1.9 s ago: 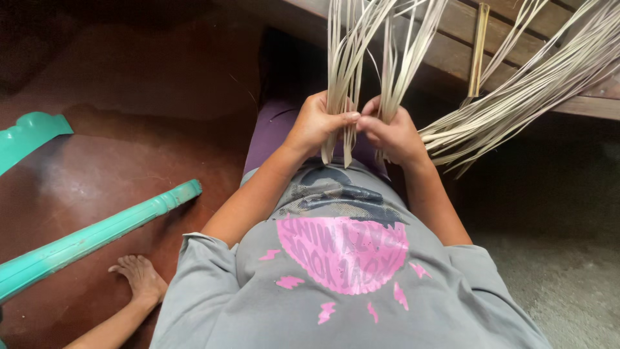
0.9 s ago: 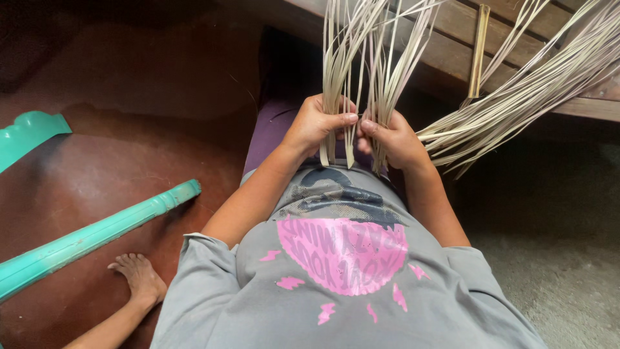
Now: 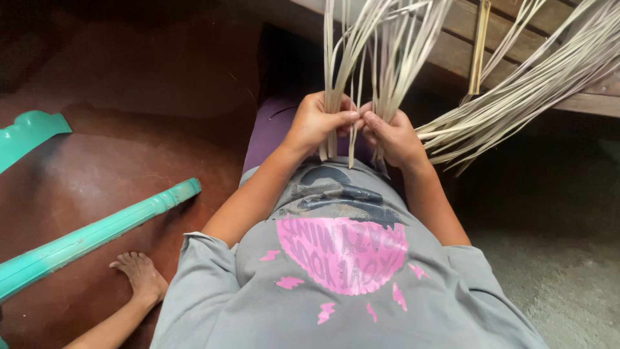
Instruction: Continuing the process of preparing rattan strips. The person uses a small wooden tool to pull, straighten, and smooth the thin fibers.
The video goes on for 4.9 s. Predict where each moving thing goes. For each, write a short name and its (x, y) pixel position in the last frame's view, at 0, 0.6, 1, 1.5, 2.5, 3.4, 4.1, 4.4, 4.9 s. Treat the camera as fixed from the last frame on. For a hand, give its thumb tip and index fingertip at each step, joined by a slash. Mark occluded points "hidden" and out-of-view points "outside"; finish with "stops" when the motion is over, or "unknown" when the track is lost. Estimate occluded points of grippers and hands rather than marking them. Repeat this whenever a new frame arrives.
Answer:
bundle of pale rattan strips: (373, 63) (379, 69) (367, 63) (357, 62) (377, 70) stops
left hand: (362, 118)/(355, 111) (378, 165)/(370, 149) (359, 107)/(354, 107) (335, 80)/(349, 85) (371, 135)/(362, 134) (372, 143)/(364, 139) (366, 137)/(360, 130) (366, 132)/(359, 126) (342, 100)/(345, 90)
right hand: (364, 112)/(357, 111) (372, 113)/(373, 108) (351, 127)/(353, 112) (330, 136)/(335, 131) (361, 111)/(364, 108) (364, 116)/(364, 109) (362, 115)/(363, 118) (367, 120)/(362, 118) (360, 116)/(359, 115)

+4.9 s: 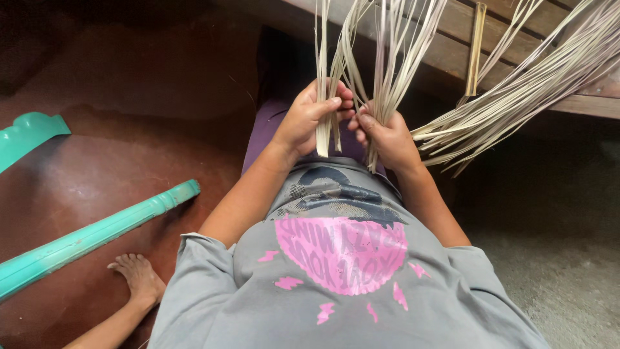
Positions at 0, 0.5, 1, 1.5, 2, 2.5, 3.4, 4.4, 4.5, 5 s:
bundle of pale rattan strips: (380, 68) (381, 67) (389, 67) (384, 62) (390, 66) (388, 67) (387, 64) (402, 62) (395, 64) (405, 63)
left hand: (341, 99)/(344, 89) (349, 115)/(347, 109) (356, 126)/(353, 121) (368, 137)/(364, 134) (362, 134)/(360, 128) (367, 149)/(364, 141) (366, 126)/(362, 124) (349, 101)/(352, 97) (350, 102)/(352, 97) (361, 125)/(361, 114)
right hand: (359, 115)/(358, 114) (353, 124)/(357, 123) (362, 111)/(365, 113) (364, 114)/(366, 105) (366, 108)/(363, 103) (367, 110)/(371, 107) (360, 105)/(361, 110) (368, 102)/(370, 114) (349, 113)/(356, 111) (365, 101)/(370, 108)

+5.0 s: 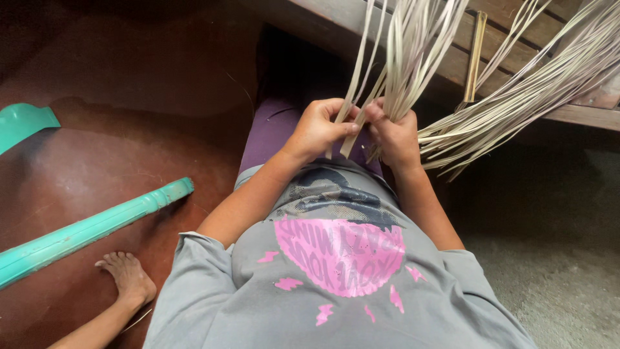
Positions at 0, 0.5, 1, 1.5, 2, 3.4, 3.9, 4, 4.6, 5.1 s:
bundle of pale rattan strips: (407, 68) (393, 70) (412, 71) (402, 72) (416, 71) (415, 73) (419, 71) (424, 71) (410, 67) (404, 67)
left hand: (361, 128)/(361, 116) (371, 142)/(368, 137) (361, 128)/(357, 121) (375, 165)/(374, 153) (365, 125)/(361, 121) (350, 106)/(354, 105) (358, 116)/(360, 116) (363, 131)/(361, 123) (359, 124)/(361, 117) (377, 151)/(375, 142)
right hand: (367, 104)/(371, 111) (363, 110)/(371, 106) (363, 115)/(368, 119) (373, 107)/(380, 106) (367, 106)/(371, 116) (378, 100)/(371, 102) (365, 109)/(369, 110) (372, 106)/(377, 109) (374, 99)/(376, 108) (375, 105)/(379, 99)

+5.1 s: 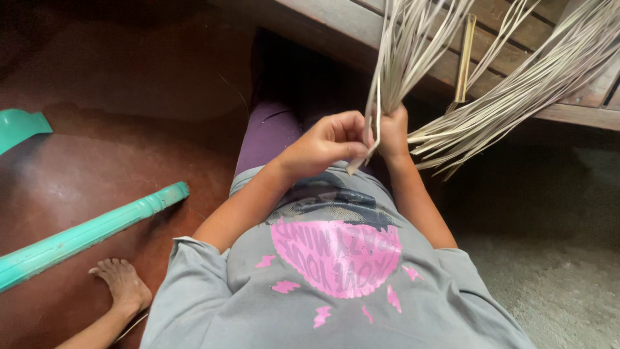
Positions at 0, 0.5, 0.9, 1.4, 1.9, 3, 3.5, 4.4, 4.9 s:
bundle of pale rattan strips: (399, 70) (407, 73) (402, 71) (398, 70) (406, 68) (336, 38) (229, 27) outside (176, 2)
small wooden stick tool: (465, 59) (465, 59) (465, 59) (465, 59) (465, 59) (465, 59) (465, 59) (475, 61) (538, 72)
left hand: (374, 152)/(372, 143) (359, 128)/(358, 121) (363, 135)/(363, 130) (365, 135)/(366, 131) (358, 127)/(356, 126) (351, 28)/(349, 47) (247, 22)/(247, 22) (215, 5)/outside outside
right hand: (371, 107)/(374, 101) (368, 105)/(363, 110) (368, 108)/(362, 113) (365, 111)/(365, 119) (373, 108)/(363, 107) (330, 139)/(335, 136) (324, 157)/(320, 151) (466, 79)/(470, 76) (520, 83)/(525, 88)

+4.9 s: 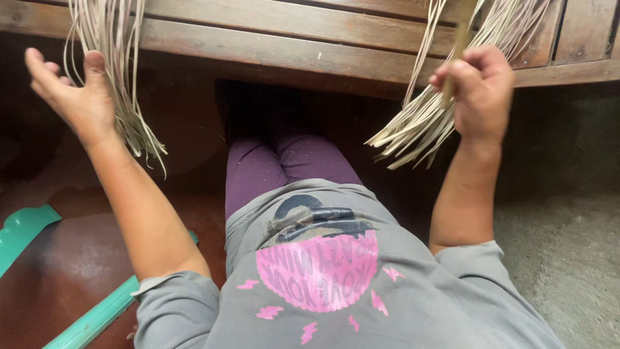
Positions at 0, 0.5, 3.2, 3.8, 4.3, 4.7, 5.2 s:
small wooden stick tool: (458, 53) (441, 123) hidden (307, 78) (286, 141) (312, 168) (285, 126)
few thin rattan strands: hidden hidden (266, 71) (275, 78) (312, 83) (329, 102) (309, 87)
left hand: (95, 55)/(29, 49) (356, 112)/(353, 111) (261, 139)/(271, 132) (266, 141)/(266, 140) (275, 153)/(273, 162) (288, 172)/(284, 174) (275, 149)/(273, 156)
right hand: (453, 63)/(458, 67) (419, 124)/(416, 115) outside (283, 73)/(279, 92) (286, 148)/(293, 140) (320, 173)/(313, 158) unknown

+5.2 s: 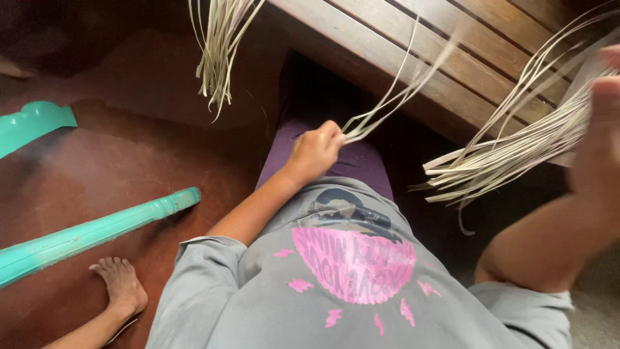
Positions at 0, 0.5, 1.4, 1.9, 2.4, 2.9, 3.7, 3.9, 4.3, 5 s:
small wooden stick tool: (385, 119) (380, 68) (350, 130) (353, 105) (470, 59) (444, 87) (406, 130) (398, 131) (393, 132) (403, 177)
few thin rattan strands: (399, 95) (429, 81) (414, 89) (390, 74) (349, 134) (330, 70) (367, 83) (382, 91) (388, 93) (388, 92)
left hand: (342, 137)/(335, 143) (348, 151)/(343, 156) (340, 153)/(340, 150) (320, 175)/(314, 184) (218, 248)/(208, 259) (319, 118)/(318, 107) (354, 138)/(354, 136) (360, 145)/(361, 144) (362, 150)/(364, 148) (370, 155)/(374, 160)

